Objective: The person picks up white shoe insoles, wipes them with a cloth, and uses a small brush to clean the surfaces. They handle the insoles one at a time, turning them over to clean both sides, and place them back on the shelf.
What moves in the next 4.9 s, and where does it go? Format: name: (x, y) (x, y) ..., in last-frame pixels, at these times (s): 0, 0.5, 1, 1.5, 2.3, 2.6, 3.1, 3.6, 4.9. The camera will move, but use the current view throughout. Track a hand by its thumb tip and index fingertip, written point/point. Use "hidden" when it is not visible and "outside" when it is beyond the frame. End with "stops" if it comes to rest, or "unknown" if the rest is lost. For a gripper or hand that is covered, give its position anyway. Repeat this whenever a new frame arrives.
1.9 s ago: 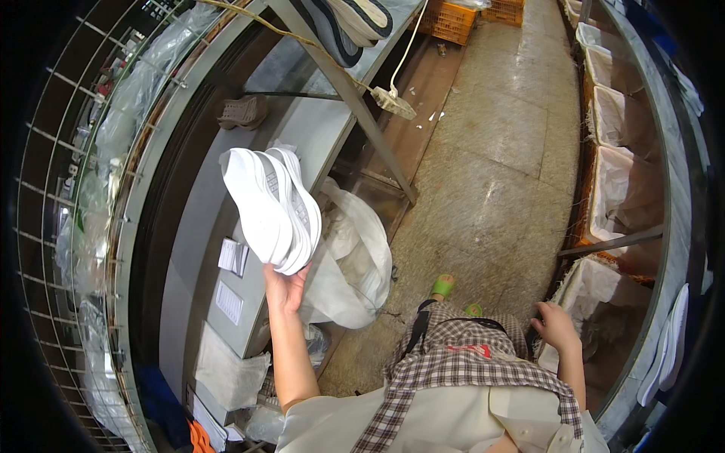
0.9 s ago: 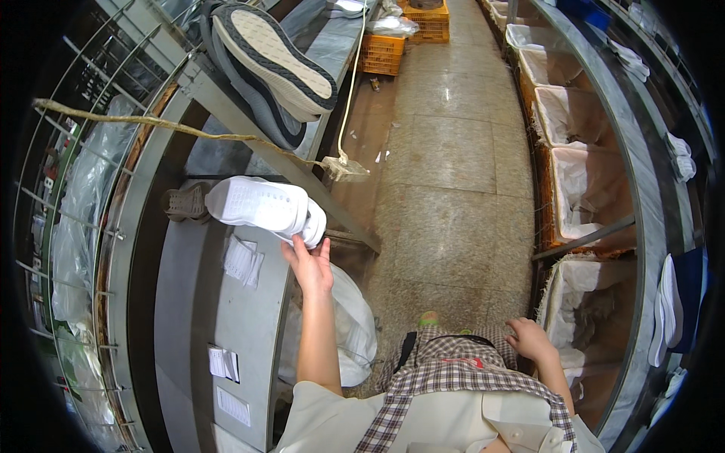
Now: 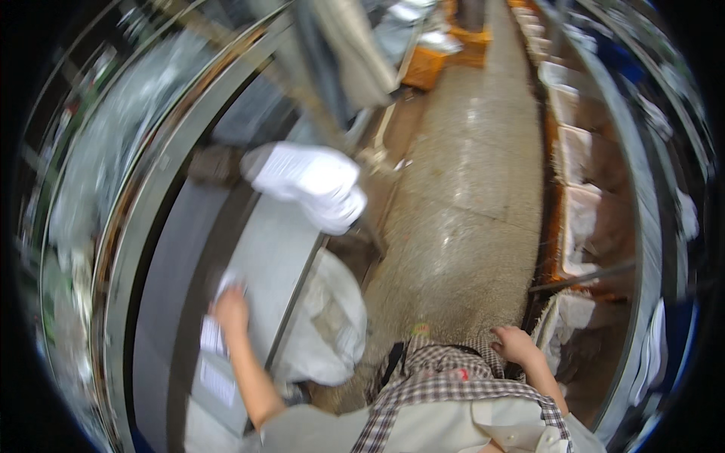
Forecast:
white sole with black tread: hidden hidden hidden hidden outside (583, 444) (617, 388) (612, 392) (526, 411)
white sole with black tread: hidden hidden hidden hidden outside (585, 452) (613, 377) (602, 380) (531, 395)
white sole with black tread: hidden hidden hidden hidden hidden outside (609, 364) (600, 369) (532, 380)
white sole with black tread: hidden hidden hidden hidden hidden outside (596, 350) (579, 358) (534, 365)
left hand: (237, 287)/(235, 288) (372, 242)/(361, 217) (528, 339)/(547, 328) (536, 398)/(547, 387) (537, 398)/(547, 390) (554, 433)/(574, 425) (580, 384)/(592, 361) (559, 389)/(584, 357) (536, 362)/(532, 373)
right hand: (493, 347)/(494, 334) (500, 351)/(504, 347) (606, 437)/(609, 439) unknown

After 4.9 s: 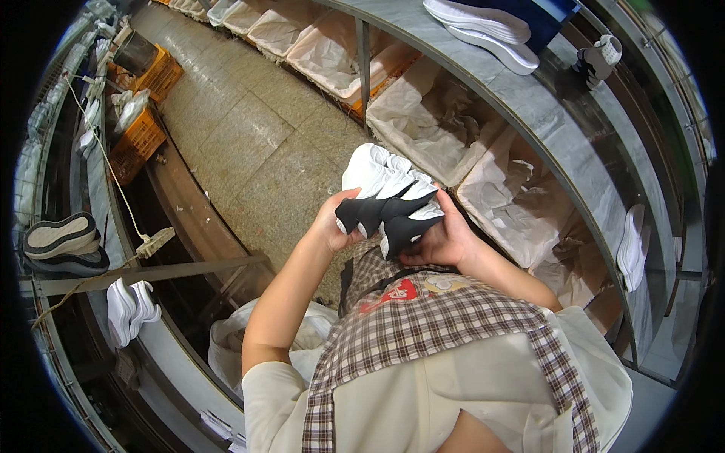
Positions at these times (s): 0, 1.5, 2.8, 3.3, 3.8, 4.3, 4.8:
white sole with black tread: (417, 221) (444, 172) (445, 120) (445, 103) (442, 110) (439, 145) (404, 128)
white sole with black tread: (397, 207) (413, 170) (403, 143) (396, 140) (391, 147) (383, 204) (377, 159)
white sole with black tread: (376, 200) (379, 171) (358, 160) (340, 170) (338, 181) (336, 209) (354, 176)
white sole with black tread: (356, 193) (336, 171) (314, 175) (290, 203) (282, 213) (301, 211) (321, 187)
left hand: (358, 187)/(373, 195) (337, 177)/(357, 160) (309, 167)/(327, 144) (310, 161)/(327, 140) (310, 160)/(327, 140) (336, 185)/(358, 167) (323, 186)/(346, 168)
right hand: (437, 183)/(395, 207) (434, 159)/(403, 160) (410, 200)/(410, 140) (415, 204)/(423, 142) (414, 203)/(421, 142) (428, 167)/(426, 108) (451, 175)/(426, 146)

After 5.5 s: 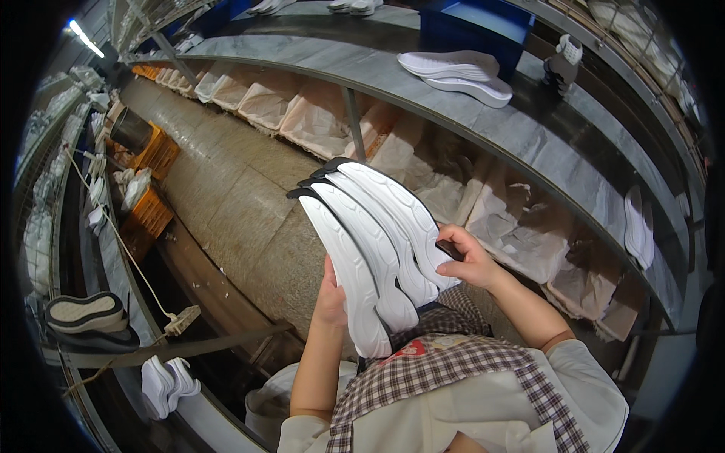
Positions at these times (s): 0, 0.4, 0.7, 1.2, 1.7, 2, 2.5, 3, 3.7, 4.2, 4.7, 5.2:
white sole with black tread: (402, 215) (391, 251) (426, 240) (517, 191) (608, 178) (592, 179) (586, 182) stops
white sole with black tread: (385, 232) (359, 274) (450, 192) (516, 170) (510, 199) (506, 193) (532, 184) (601, 177) (595, 179) stops
white sole with black tread: (368, 251) hidden hidden hidden (484, 212) (472, 186) (485, 182) (509, 182) (496, 186) (616, 173) (610, 169) (605, 169)
white sole with black tread: (349, 272) hidden hidden hidden hidden hidden (468, 177) (465, 178) (461, 179) (484, 190) (498, 184) (477, 190)
left hand: (355, 275)/(347, 243) (390, 248)/(402, 237) (456, 230)/(468, 232) (501, 207)/(511, 212) (508, 201)/(522, 211) (506, 201)/(523, 207) (527, 200)/(539, 207) (515, 178)/(540, 182) (500, 169)/(524, 168) (500, 170)/(520, 162) (508, 162)/(535, 155) (490, 165)/(513, 154)
right hand: (439, 274)/(431, 243) (445, 300)/(418, 271) (517, 251)/(489, 208) (537, 285)/(552, 234) (614, 216)/(604, 199) (594, 211)/(579, 202) (546, 252)/(570, 211) (615, 202)/(603, 185) (566, 252)/(576, 211) (633, 201)/(616, 186) (633, 186)/(614, 186) (626, 200)/(622, 196)

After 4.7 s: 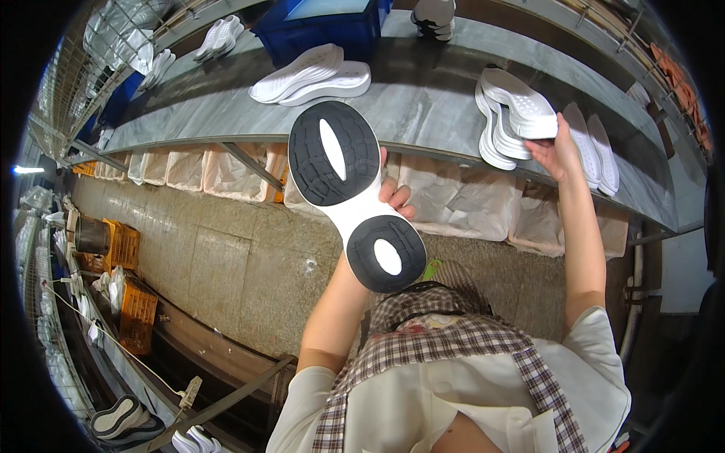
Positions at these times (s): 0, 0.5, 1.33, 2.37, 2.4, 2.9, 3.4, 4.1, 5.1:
white sole with black tread: (357, 198) (338, 213) (535, 76) (523, 87) stops
white sole with black tread: hidden hidden hidden hidden hidden (422, 58) (377, 178) (368, 200) (352, 280)
white sole with black tread: hidden hidden hidden hidden hidden (423, 47) (387, 174) (343, 204) (333, 280)
white sole with black tread: hidden hidden hidden hidden hidden (428, 38) (396, 169) (318, 209) (315, 281)
white sole with black tread: hidden hidden hidden (441, 16) (440, 15) (444, 27) (419, 157) (286, 220) (296, 280)
left hand: (348, 177)/(382, 150) (330, 189)/(354, 162) (322, 264)/(327, 256) (317, 303)/(318, 301) (318, 309)/(319, 306) (324, 279)/(325, 277) (397, 191)/(358, 157) (281, 214)/(290, 195) (300, 264)/(320, 259)
right hand: (560, 113)/(535, 121) (548, 140)/(542, 136) (552, 94)/(545, 77) (448, 21)/(436, 25) (450, 20)/(435, 23) (447, 49)/(444, 52) (435, 234)/(437, 215) (365, 216)/(368, 194) (328, 254)/(334, 269)

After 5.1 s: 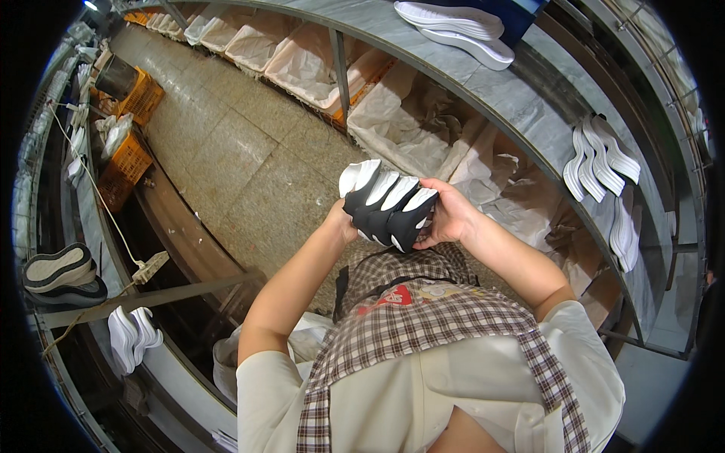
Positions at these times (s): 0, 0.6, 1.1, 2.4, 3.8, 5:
white sole with black tread: (415, 217) (445, 200) (462, 193) (482, 160) (470, 102) (468, 137)
white sole with black tread: (395, 208) (427, 184) (442, 176) (454, 151) (405, 128) (428, 156)
white sole with black tread: (376, 200) (409, 170) (424, 163) (423, 142) (357, 135) (392, 175)
white sole with black tread: (357, 190) (383, 128) (396, 113) (379, 131) (305, 169) (350, 190)
left hand: (364, 178)/(385, 183) (366, 123)/(381, 135) (376, 105)/(389, 116) (365, 112)/(380, 107) (334, 130)/(359, 117) unknown
right hand: (420, 179)/(405, 197) (458, 150)/(415, 161) (478, 141)/(429, 148) (526, 146)/(461, 120) (440, 198)/(456, 132) (498, 129)/(468, 119)

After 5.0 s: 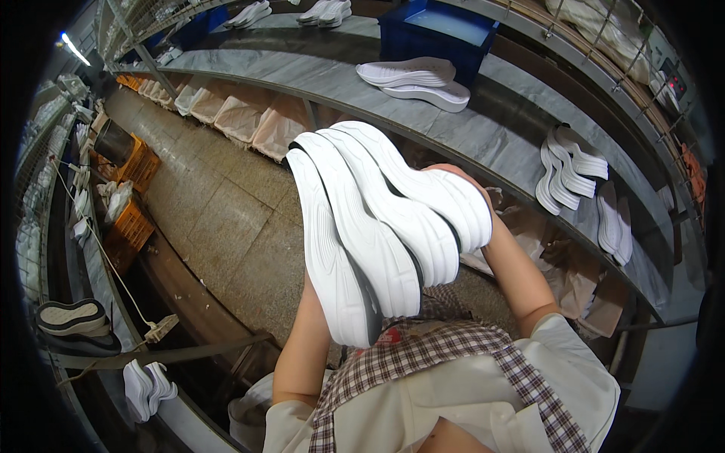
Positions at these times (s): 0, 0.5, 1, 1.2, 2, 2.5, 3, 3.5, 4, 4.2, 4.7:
white sole with black tread: (425, 187) (400, 183) (339, 213) (332, 221) (496, 131) (525, 156) stops
white sole with black tread: (394, 210) (371, 203) (325, 242) (325, 246) (391, 213) (404, 214) (440, 181) (533, 150) (529, 143) (529, 143) hidden
white sole with black tread: (365, 232) (345, 222) (349, 218) (350, 217) (353, 212) (364, 211) (405, 215) (410, 209) (412, 201) (411, 196) (537, 132)
white sole with black tread: (331, 249) (321, 239) hidden hidden hidden hidden hidden hidden hidden hidden (407, 202)
right hand: (452, 172)/(424, 170) (455, 219)/(414, 184) (394, 275)/(371, 235) (373, 285)/(351, 228) (533, 187)/(512, 171) (528, 191)/(506, 186) (466, 237)/(477, 205) (548, 178)/(530, 166) (515, 215)/(505, 188) (435, 269)/(443, 217) (562, 163)/(536, 147)

